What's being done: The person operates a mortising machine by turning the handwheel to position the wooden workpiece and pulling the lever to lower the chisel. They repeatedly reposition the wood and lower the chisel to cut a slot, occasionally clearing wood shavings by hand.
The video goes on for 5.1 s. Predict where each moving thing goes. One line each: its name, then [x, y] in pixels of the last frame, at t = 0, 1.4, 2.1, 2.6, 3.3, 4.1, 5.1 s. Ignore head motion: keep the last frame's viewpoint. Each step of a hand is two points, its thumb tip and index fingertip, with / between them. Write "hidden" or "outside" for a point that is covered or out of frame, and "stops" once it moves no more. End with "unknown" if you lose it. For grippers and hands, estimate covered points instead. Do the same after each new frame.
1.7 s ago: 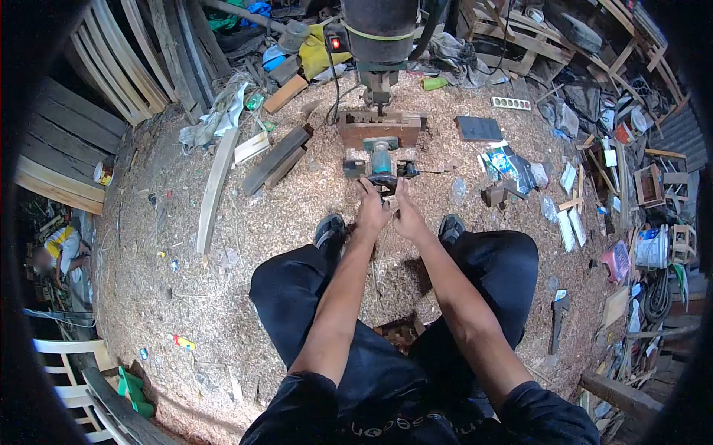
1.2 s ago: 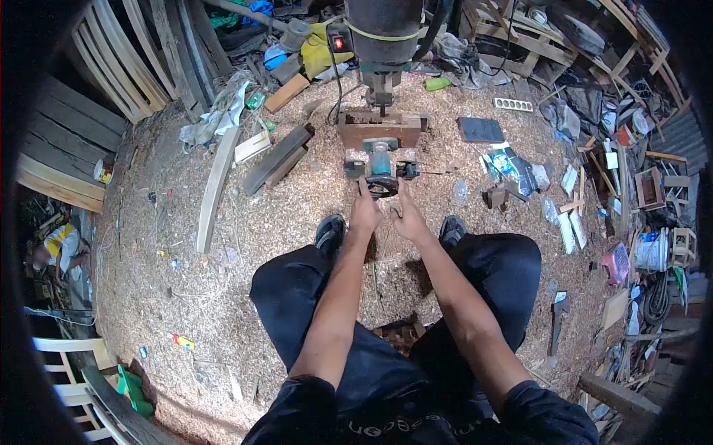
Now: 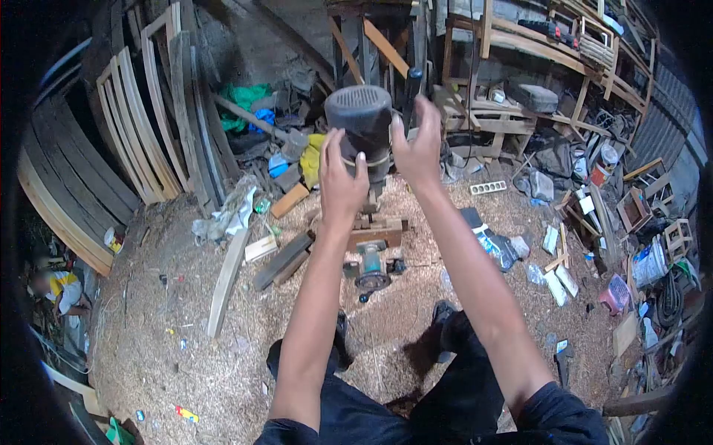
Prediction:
long teal lever with black grip: [410, 102] [409, 204] [404, 228] [403, 222] [416, 181] [404, 85] [401, 133]
mortiser head with grey motor: [361, 131] [363, 145] [365, 150] [362, 150] [361, 140] [362, 133] [365, 134]
left hand: [359, 159]/[342, 132] [371, 268]/[357, 241] [380, 283]/[368, 259] [377, 291]/[364, 266] [357, 233]/[351, 220] [348, 114]/[335, 101] [368, 290]/[353, 271]
right hand: [399, 119]/[423, 97] [411, 232]/[421, 232] [407, 278]/[417, 263] [407, 284]/[410, 259] [418, 173]/[419, 165] [401, 66]/[410, 61] [393, 283]/[398, 264]

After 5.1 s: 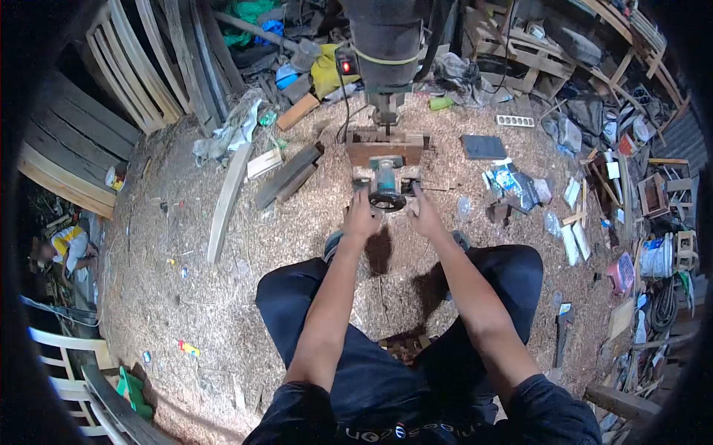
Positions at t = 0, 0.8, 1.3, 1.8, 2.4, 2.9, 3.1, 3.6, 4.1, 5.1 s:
long teal lever with black grip: [436, 36] [436, 36] [436, 36] [436, 36] outside outside outside [432, 19] [432, 19] outside
left hand: [380, 212]/[364, 188] [376, 221]/[368, 189] [376, 220]/[366, 189] [372, 192]/[363, 174] outside outside outside [383, 190]/[362, 168] [378, 219]/[366, 193] outside
right hand: [409, 207]/[416, 185] [402, 203]/[401, 191] [402, 202]/[401, 192] [408, 157]/[418, 137] outside outside outside [406, 188]/[412, 171] [395, 210]/[405, 183] outside

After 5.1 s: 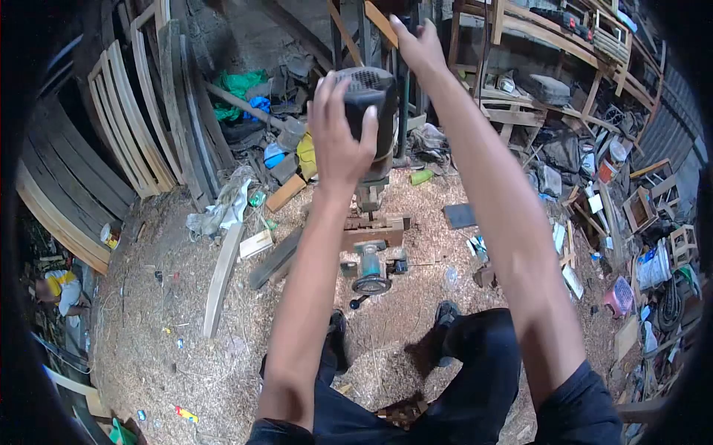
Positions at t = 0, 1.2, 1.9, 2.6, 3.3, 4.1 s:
long teal lever with black grip: [405, 67] [416, 199] [412, 225] [408, 230] [407, 230] [410, 216]
mortiser head with grey motor: [369, 122] [369, 136] [365, 140] stops
left hand: [369, 110]/[345, 82] [379, 149]/[354, 108] [369, 289]/[357, 269] [375, 303]/[352, 276] [378, 303]/[352, 277] [372, 279]/[361, 264]
right hand: [396, 23]/[416, 27] [439, 239]/[430, 209] [413, 279]/[421, 277] [407, 285]/[415, 273] [404, 282]/[411, 273] [424, 267]/[419, 271]

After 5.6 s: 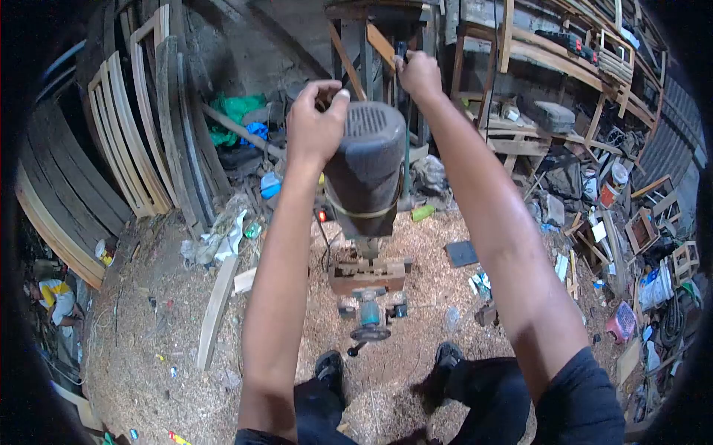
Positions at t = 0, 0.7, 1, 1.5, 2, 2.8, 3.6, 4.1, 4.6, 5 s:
long teal lever with black grip: [404, 100] [408, 131] [406, 152] [406, 152] [406, 152] [406, 152] [406, 152] [406, 152] [407, 103] [416, 153]
left hand: [343, 93]/[336, 87] [322, 171]/[303, 149] [360, 321]/[344, 306] [356, 357]/[350, 328] [360, 352]/[353, 325] [359, 353]/[352, 325] [352, 351]/[350, 328] [329, 218]/[314, 194] [359, 130]/[348, 111] [361, 145]/[355, 132]
right hand: [393, 56]/[404, 60] [408, 108]/[415, 104] [403, 297]/[410, 282] [390, 338]/[384, 325] [388, 337]/[384, 323] [389, 338]/[382, 323] [384, 336]/[380, 323] [416, 197]/[419, 180] [380, 35]/[405, 48] [453, 44]/[415, 87]

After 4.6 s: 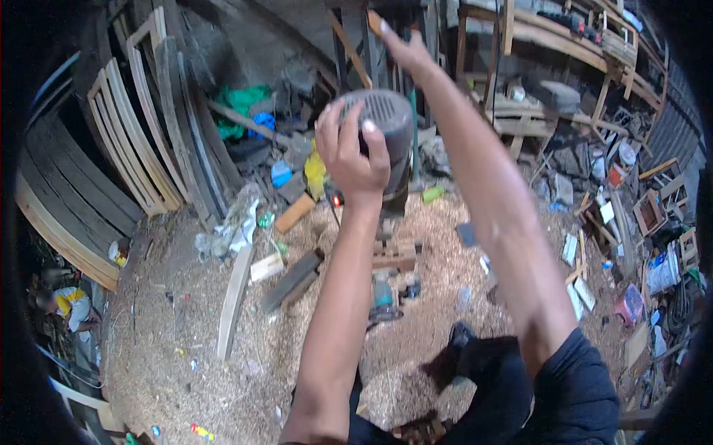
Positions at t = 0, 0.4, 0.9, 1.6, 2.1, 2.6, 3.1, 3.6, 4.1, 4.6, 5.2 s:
long teal lever with black grip: [413, 89] [424, 139] [430, 203] [428, 240] [425, 254] [423, 258] [423, 258] [441, 229] [414, 98] [411, 106] [415, 139]
mortiser head with grey motor: [382, 145] [382, 160] [373, 165] [376, 168] [374, 170] [375, 171] [375, 171] [375, 187] [378, 149] stops
left hand: [370, 123]/[358, 105] [373, 136]/[366, 123] [374, 232]/[353, 200] [388, 316]/[383, 306] [400, 317]/[396, 307] [394, 317]/[390, 307] [391, 312]/[387, 301] [380, 284]/[371, 266] [374, 149]/[345, 118] [371, 156]/[334, 120] [365, 333]/[357, 323]
right hand: [383, 26]/[408, 36] [455, 38]/[421, 77] [447, 232]/[446, 231] [431, 303]/[443, 311] [426, 315]/[433, 323] [421, 313]/[426, 318] [425, 315]/[432, 314] [462, 264]/[471, 241] [428, 105]/[414, 69] [425, 132]/[410, 93] [393, 323]/[396, 305]

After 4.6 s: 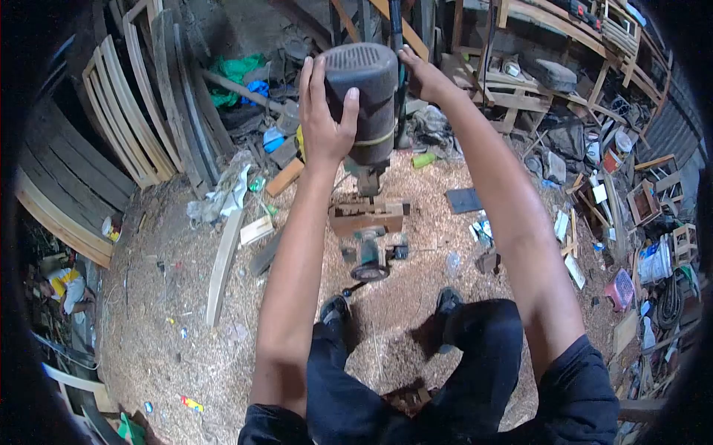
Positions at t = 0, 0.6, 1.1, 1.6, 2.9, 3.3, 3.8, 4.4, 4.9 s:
long teal lever with black grip: [400, 65] [403, 95] [403, 95] [403, 95] [407, 79] [419, 152] [413, 180] [411, 213] [410, 216]
mortiser head with grey motor: [364, 103] [364, 103] [364, 103] [364, 103] [371, 107] [364, 115] [361, 121] [365, 129] [364, 134]
left hand: [353, 91]/[320, 59] [350, 292]/[343, 281] [347, 294]/[340, 292] [342, 294]/[336, 292] [347, 63]/[349, 50] [350, 107]/[325, 82] [363, 269]/[351, 254] [371, 273]/[355, 253] [372, 274]/[362, 254]
right hand: [413, 87]/[399, 50] [378, 280]/[382, 261] [379, 273]/[382, 268] [375, 274]/[379, 267] outside/[394, 17] [452, 136]/[421, 143] [416, 238]/[424, 236] [409, 273]/[417, 267] [405, 267]/[413, 260]

